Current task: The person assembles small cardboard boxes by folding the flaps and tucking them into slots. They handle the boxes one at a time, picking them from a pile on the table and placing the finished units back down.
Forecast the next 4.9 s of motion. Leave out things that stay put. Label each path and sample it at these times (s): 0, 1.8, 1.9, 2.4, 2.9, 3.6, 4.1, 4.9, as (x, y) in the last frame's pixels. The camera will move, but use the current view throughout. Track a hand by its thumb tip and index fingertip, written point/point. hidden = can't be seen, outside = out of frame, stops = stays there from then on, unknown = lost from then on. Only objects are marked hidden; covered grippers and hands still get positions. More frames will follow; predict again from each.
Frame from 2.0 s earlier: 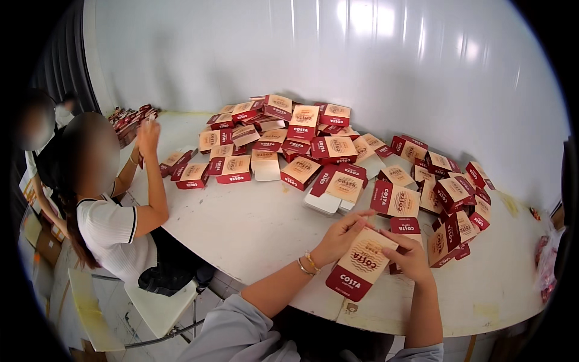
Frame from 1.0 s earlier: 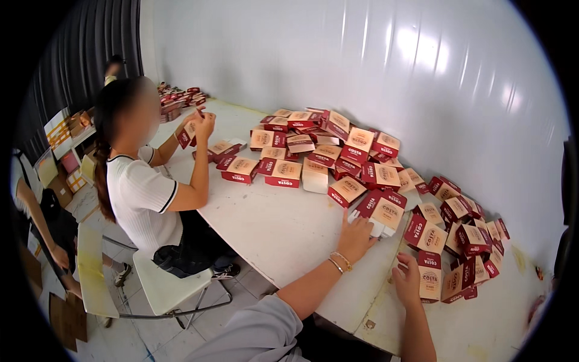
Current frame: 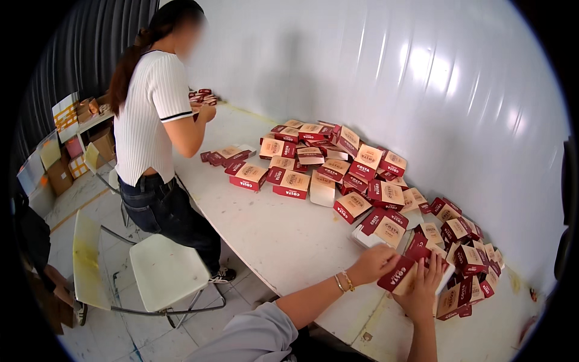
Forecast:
red and tan Costa box: (416, 273) (393, 308) (389, 307) (391, 298) (392, 304) (407, 324) (473, 321) (511, 287)
left hand: (396, 258)/(391, 258) (371, 309)/(370, 302) (366, 314)/(364, 304) (366, 309)/(361, 299) (372, 306)/(366, 296) (385, 321)/(386, 310) (453, 322)/(453, 292) (515, 285)/(514, 268)

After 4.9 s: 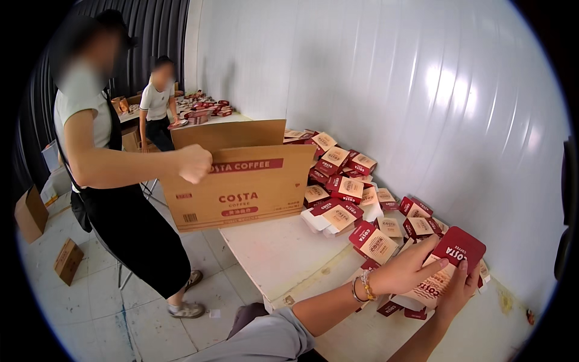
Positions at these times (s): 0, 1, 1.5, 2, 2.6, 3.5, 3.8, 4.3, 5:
red and tan Costa box: (443, 270) (447, 273) (444, 264) (444, 269) (410, 281) (303, 279) (301, 284) (258, 264) (247, 270)
stack of flat Costa boxes: (333, 216) (333, 216) (333, 216) (333, 216) (333, 216) (333, 216) (333, 216) (333, 216) (343, 208)
left hand: (443, 264)/(444, 244) (442, 276)/(448, 253) (438, 271)/(444, 252) (433, 273)/(439, 255) (404, 272)/(413, 264) (294, 271)/(298, 258) (301, 299)/(294, 274) (254, 265)/(241, 247) (236, 268)/(229, 252)
right hand: (463, 264)/(469, 250) (468, 277)/(486, 262) (445, 266)/(461, 248) (439, 268)/(458, 256) (417, 271)/(422, 270) (311, 271)/(314, 269) (308, 273)/(314, 275) (328, 215)/(349, 212) (345, 207)/(350, 207)

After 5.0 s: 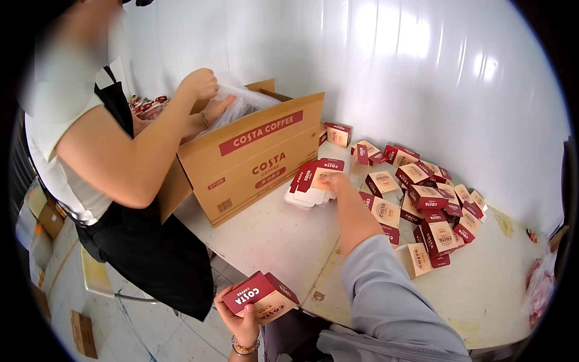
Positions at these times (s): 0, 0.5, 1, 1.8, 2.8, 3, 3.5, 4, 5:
red and tan Costa box: (261, 299) (270, 304) (328, 304) (327, 322) (296, 328) (295, 338) (322, 333) (377, 274) (484, 243)
stack of flat Costa boxes: (314, 182) (331, 181) (469, 271) (457, 289) stops
red and tan Costa box: hidden (298, 194) (298, 194) (314, 192) (297, 194) (300, 195) (478, 211) (464, 263) hidden
left hand: (250, 303)/(229, 287) (261, 310)/(237, 292) (334, 312)/(305, 292) (345, 334)/(310, 317) (305, 343)/(271, 322) (306, 352)/(271, 335) (326, 348)/(296, 327) (393, 278)/(375, 253) (480, 231)/(475, 222)
right hand: (316, 180)/(319, 178) (339, 174)/(337, 171) (479, 265)/(473, 262) (323, 192)/(338, 184) (313, 203)/(316, 197) (313, 190)/(316, 186) (500, 209)/(496, 206) (483, 265)/(487, 264) (493, 235)/(493, 238)

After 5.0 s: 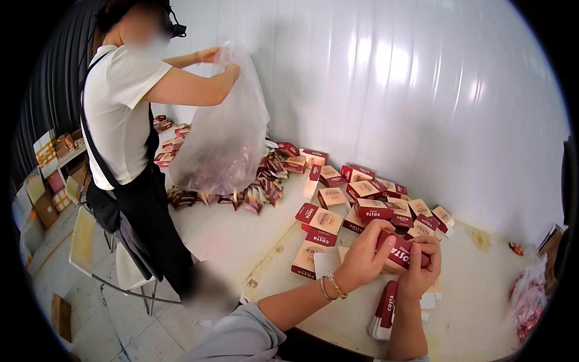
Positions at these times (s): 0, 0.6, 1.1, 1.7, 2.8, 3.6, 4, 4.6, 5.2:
red and tan Costa box: (403, 254) (409, 252) (407, 249) (355, 268) (354, 188) (321, 203) stops
red and tan Costa box: hidden hidden hidden (428, 283) (428, 283) (437, 273) (438, 228) (442, 225) (442, 221)
red and tan Costa box: hidden hidden hidden hidden (432, 315) (418, 302) (366, 337) (361, 312) (345, 283)
left hand: (392, 239)/(390, 230) (391, 231)/(390, 229) (379, 223)/(386, 224) (358, 288)/(360, 274) (368, 218)/(360, 188) (402, 307)/(403, 282) (395, 316)/(404, 286) (338, 337)/(371, 316) (324, 298)/(351, 286)
right hand: (414, 247)/(414, 251) (412, 237)/(411, 242) (412, 233)/(407, 226) (380, 285)/(386, 264) (488, 258)/(496, 243) (444, 281)/(444, 280) (452, 236)/(453, 230) (458, 233)/(458, 228) (458, 233)/(459, 227)

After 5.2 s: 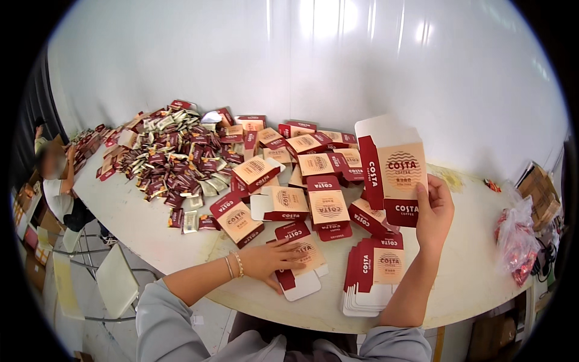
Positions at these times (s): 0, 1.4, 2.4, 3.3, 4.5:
red and tan Costa box: (395, 172) (362, 208) (339, 209) (335, 224) (341, 223)
left hand: (280, 280)/(306, 262) (350, 225)/(357, 207) (329, 206)/(337, 210) (324, 228)/(335, 190) (333, 200)/(330, 199)
right hand: (421, 184)/(421, 176) (373, 213)/(397, 190) (346, 209)/(366, 188) (349, 209)/(377, 163) (358, 201)/(366, 208)

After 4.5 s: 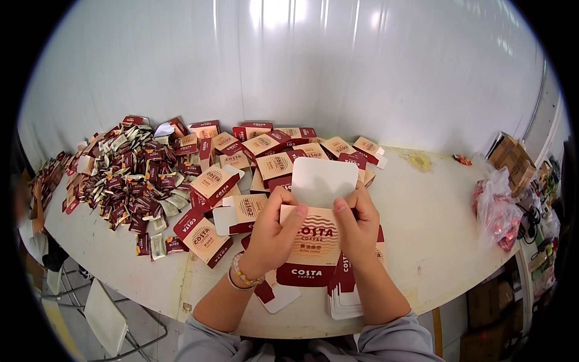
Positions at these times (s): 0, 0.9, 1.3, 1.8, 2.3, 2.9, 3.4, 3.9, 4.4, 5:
red and tan Costa box: (314, 231) (318, 238) (316, 239) (321, 236) (234, 149) (229, 131) stops
red and tan Costa box: (274, 286) (274, 286) (274, 286) (274, 286) (274, 286) (266, 270) (265, 301) (326, 226) (320, 211) (337, 224)
left hand: (302, 208)/(297, 206) (307, 222)/(293, 184) (308, 227)/(301, 182) (327, 257)/(325, 222) (215, 166)/(229, 161) (271, 313)/(280, 267) (251, 318)/(266, 306) (296, 206)/(284, 178) (340, 253)/(286, 179) (319, 231)/(326, 210)
right hand: (330, 204)/(340, 210) (324, 223)/(338, 204) (331, 227)/(340, 222) (320, 260)/(336, 230) (310, 225)/(316, 187) (318, 250)/(317, 221) (314, 253)/(310, 224) (338, 225)/(360, 190) (328, 224)/(333, 210) (343, 224)/(351, 201)

